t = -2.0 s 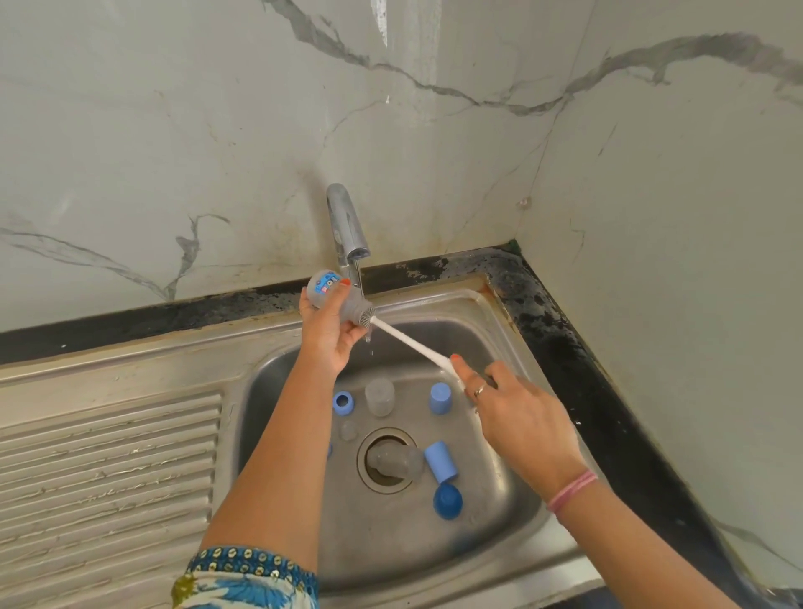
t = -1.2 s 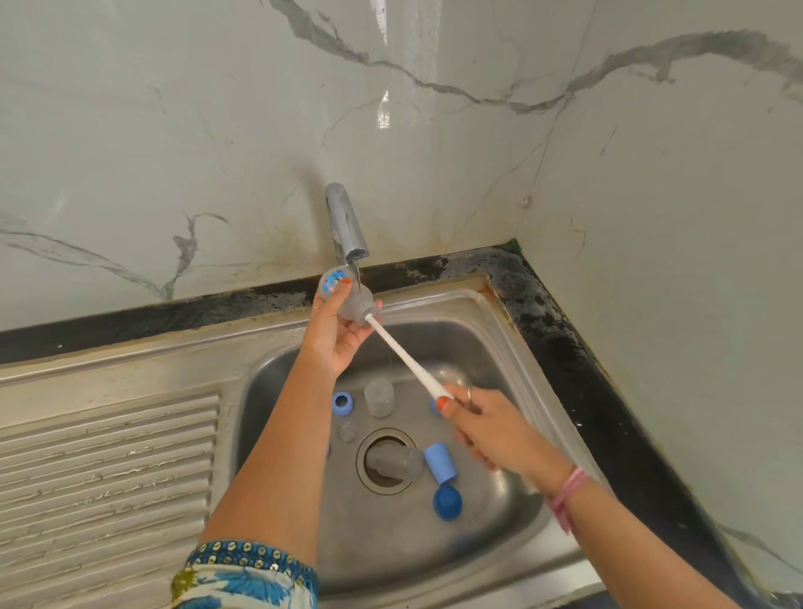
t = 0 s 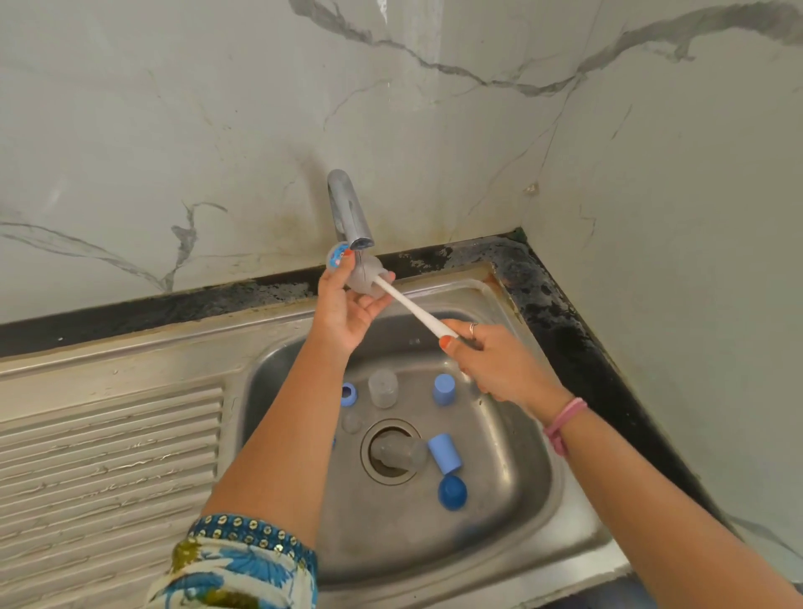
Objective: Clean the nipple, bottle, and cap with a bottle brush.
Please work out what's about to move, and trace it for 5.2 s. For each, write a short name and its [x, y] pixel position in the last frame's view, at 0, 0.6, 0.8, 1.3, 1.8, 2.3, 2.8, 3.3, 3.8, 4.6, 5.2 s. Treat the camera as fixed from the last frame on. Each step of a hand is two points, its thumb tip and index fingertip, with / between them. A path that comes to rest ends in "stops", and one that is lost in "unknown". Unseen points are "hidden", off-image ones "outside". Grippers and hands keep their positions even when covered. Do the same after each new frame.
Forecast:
clear baby bottle with blue label: [358, 269] [349, 287] [357, 290] [373, 318] [361, 325] [365, 325] [367, 318] [361, 303] [371, 300] [365, 305] [358, 321]
white and grey bottle brush: [432, 323] [426, 343] [437, 341] [474, 347] [512, 350] [502, 372] [500, 378] [503, 385] [502, 391] [480, 360] [476, 366]
chrome tap lever: hidden hidden hidden [329, 284] [329, 284] [329, 284] [329, 284] [329, 284] [329, 284] [332, 272] [349, 265]
left hand: [358, 257]/[360, 262] [359, 272]/[341, 279] [364, 276]/[347, 285] [374, 291]/[369, 319] [349, 302]/[355, 323] [358, 303]/[378, 318] [356, 295]/[375, 314] [384, 306]/[360, 292] [397, 315]/[360, 288] [391, 322]/[335, 276] [385, 348]/[359, 292]
right hand: [445, 334]/[434, 318] [438, 355]/[429, 331] [447, 355]/[438, 330] [491, 356]/[480, 335] [538, 367]/[531, 359] [517, 389]/[509, 364] [513, 395]/[506, 373] [518, 401]/[509, 384] [518, 407]/[511, 394] [492, 378]/[489, 360] [491, 388]/[487, 362]

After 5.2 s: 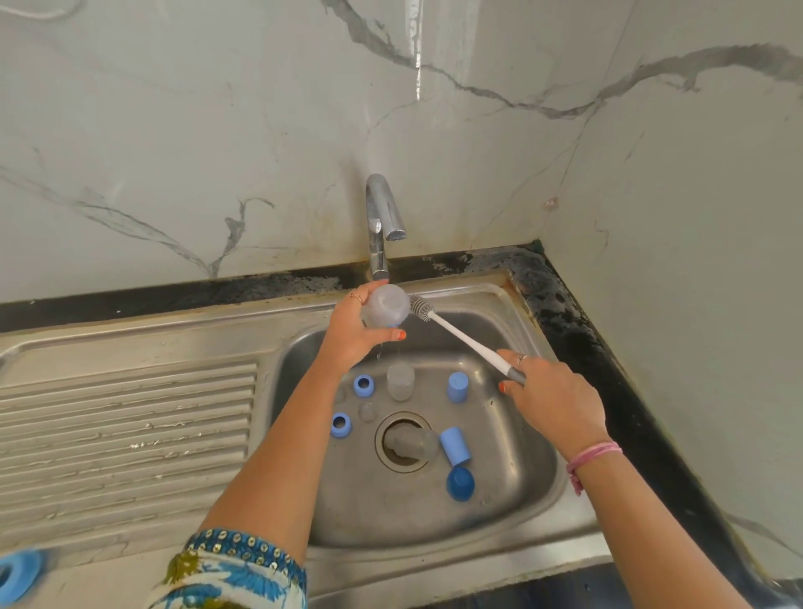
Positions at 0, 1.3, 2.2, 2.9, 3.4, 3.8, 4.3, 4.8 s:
clear baby bottle with blue label: [385, 309] [243, 458] [60, 564] [66, 567] stops
white and grey bottle brush: [491, 357] [399, 448] [280, 535] [310, 532] [433, 479] [519, 448] [521, 431] [512, 423]
left hand: [407, 336]/[388, 284] [269, 483]/[225, 420] [91, 585]/[26, 528] [74, 544]/[23, 497] [272, 473]/[255, 427] [410, 468]/[400, 437] [456, 497]/[473, 461] [459, 496]/[461, 466]
right hand: [503, 376]/[501, 354] [414, 486]/[416, 472] [283, 575]/[298, 549] [313, 575]/[324, 548] [441, 519]/[443, 501] [537, 480]/[528, 456] [532, 454]/[528, 437] [522, 443]/[519, 428]

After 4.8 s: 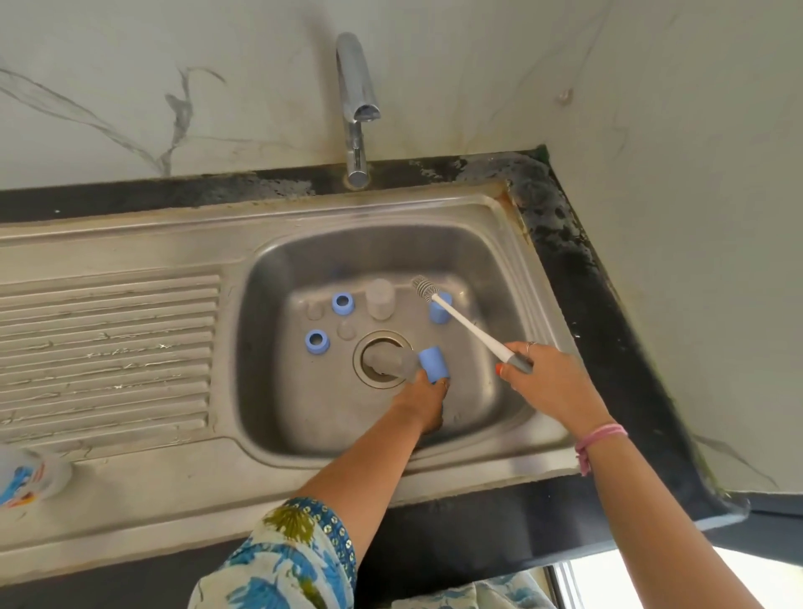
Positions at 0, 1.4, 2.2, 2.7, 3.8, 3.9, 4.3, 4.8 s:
white and grey bottle brush: [492, 344] [461, 281] [438, 301] [433, 291] [434, 275] [436, 272] [451, 267] [495, 271]
dark blue dome cap: hidden [356, 231] [378, 222] [371, 210] [383, 200] [378, 193] [381, 201] [376, 207]
left hand: [434, 411]/[438, 384] [352, 208]/[340, 215] [378, 197]/[383, 216] [378, 186]/[381, 196] [380, 177]/[382, 189] [381, 170]/[382, 186] [383, 174]/[385, 192] [377, 179]/[378, 194]
right hand: [500, 363]/[500, 349] [467, 297]/[464, 291] [452, 316]/[443, 326] [451, 300]/[437, 312] [457, 320]/[455, 266] [459, 308]/[452, 260] [471, 298]/[467, 249] [500, 292]/[490, 249]

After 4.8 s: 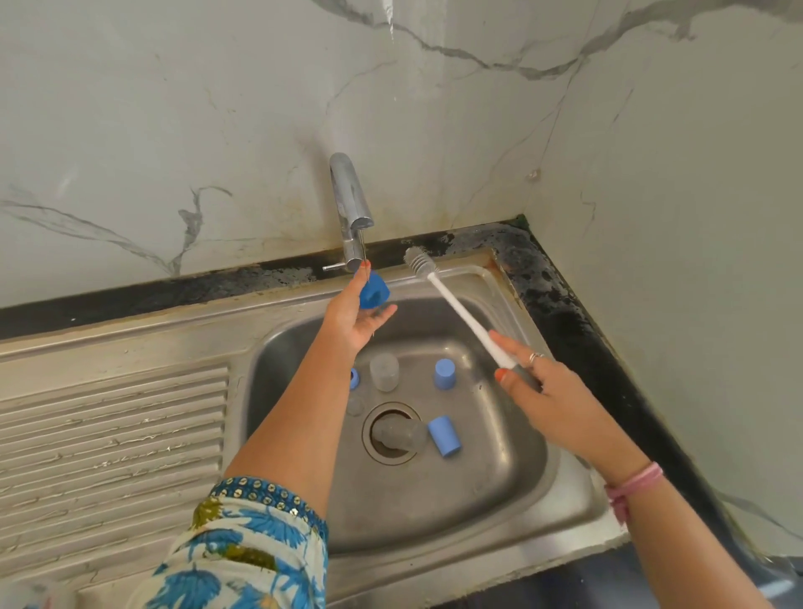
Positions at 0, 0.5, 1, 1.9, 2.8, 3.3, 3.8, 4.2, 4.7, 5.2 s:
white and grey bottle brush: [492, 348] [432, 353] [411, 360] [420, 338] [413, 356] [425, 343] [418, 351] [429, 352] [415, 363] [413, 373]
dark blue dome cap: [374, 291] [378, 294] [367, 300] [364, 294] [353, 288] [381, 295] [367, 304] [368, 297] [365, 294] [359, 279]
left hand: [372, 266]/[374, 278] [372, 274]/[380, 282] [356, 267]/[370, 281] [352, 274]/[366, 287] [370, 296]/[367, 284] [388, 307]/[379, 288] [372, 300]/[372, 294] [362, 294]/[361, 289] [358, 259]/[370, 267] [344, 266]/[377, 275]
right hand: [500, 368]/[485, 328] [440, 372]/[431, 331] [420, 392]/[414, 342] [426, 343]/[413, 314] [419, 377]/[407, 342] [429, 351]/[420, 316] [421, 360]/[409, 325] [429, 357]/[421, 322] [423, 392]/[417, 343] [429, 426]/[425, 365]

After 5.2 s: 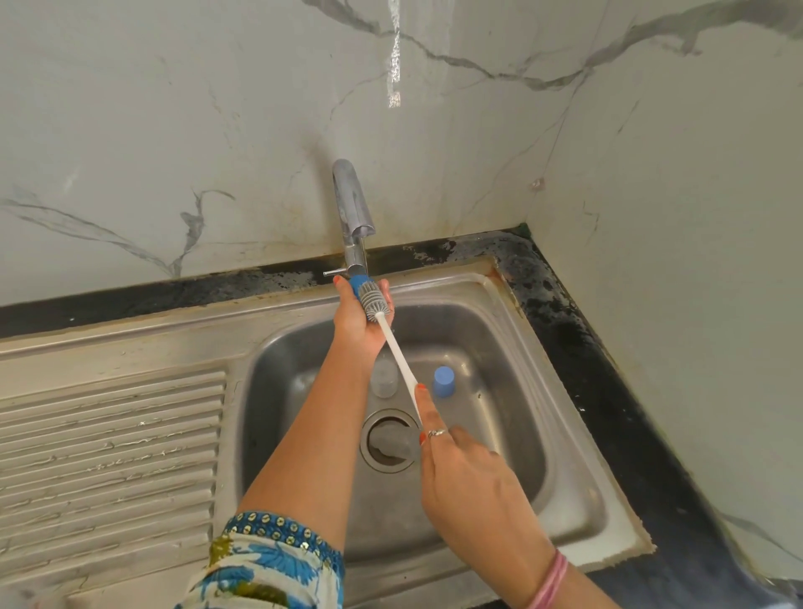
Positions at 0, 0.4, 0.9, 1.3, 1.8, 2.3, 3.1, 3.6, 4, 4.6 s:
white and grey bottle brush: [412, 383] [431, 364] [443, 354] [454, 361] [442, 356] [453, 357] [458, 343] [466, 342] [483, 345] [458, 350]
dark blue dome cap: [360, 285] [375, 296] [371, 301] [361, 293] [363, 278] [365, 293] [374, 296] [370, 299] [372, 302] [377, 310]
left hand: [345, 272]/[378, 281] [371, 275]/[383, 284] [368, 291]/[370, 293] [357, 295]/[365, 286] [357, 260]/[368, 267] [366, 265]/[366, 274] [359, 277]/[369, 295] [357, 282]/[371, 294] [359, 285]/[373, 297] [370, 289]/[373, 296]
right hand: [427, 438]/[424, 376] [437, 382]/[432, 338] [448, 363]/[433, 326] [476, 375]/[443, 335] [455, 361]/[442, 371] [466, 372]/[449, 336] [481, 361]/[460, 322] [493, 353]/[469, 316] [504, 352]/[481, 322] [474, 360]/[462, 337]

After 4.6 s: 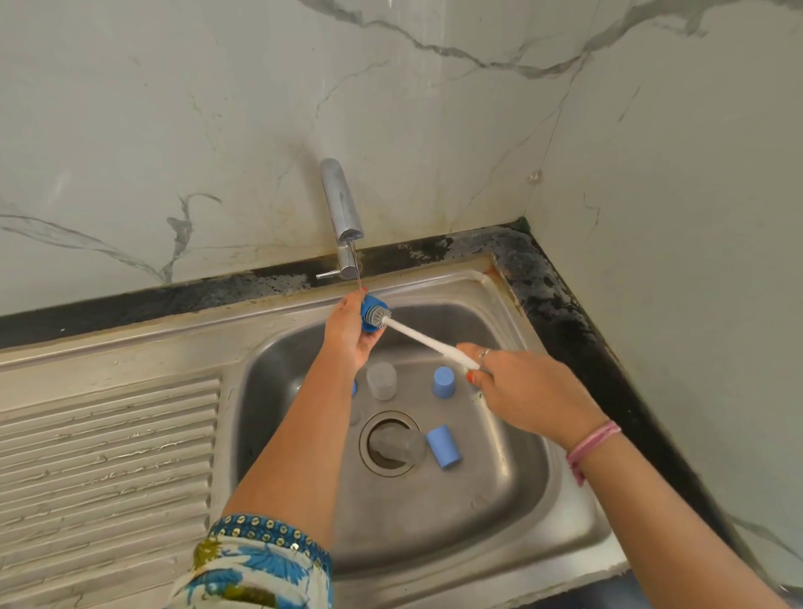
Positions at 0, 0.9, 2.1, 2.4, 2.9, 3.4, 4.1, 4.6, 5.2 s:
white and grey bottle brush: [455, 354] [466, 371] [486, 415] [473, 446] [405, 482] [326, 554] [333, 584] [406, 491] [454, 446]
dark blue dome cap: [373, 313] [360, 291] [351, 346] [344, 411] [267, 477] [132, 587] [126, 606] outside outside
chrome tap lever: [327, 274] [327, 270] [344, 256] stops
left hand: [365, 292]/[368, 298] [351, 273]/[337, 267] [381, 359]/[351, 315] [368, 430]/[336, 388] [288, 496]/[254, 455] [138, 598]/[108, 572] [150, 578]/[132, 540] [296, 507]/[300, 488] [354, 452]/[336, 434]
right hand: [471, 364]/[459, 340] [479, 391]/[466, 366] [504, 442]/[488, 402] [495, 475]/[478, 428] [429, 522]/[423, 472] [346, 603]/[351, 566] outside/[356, 587] [430, 535]/[427, 487] [474, 463]/[460, 434]

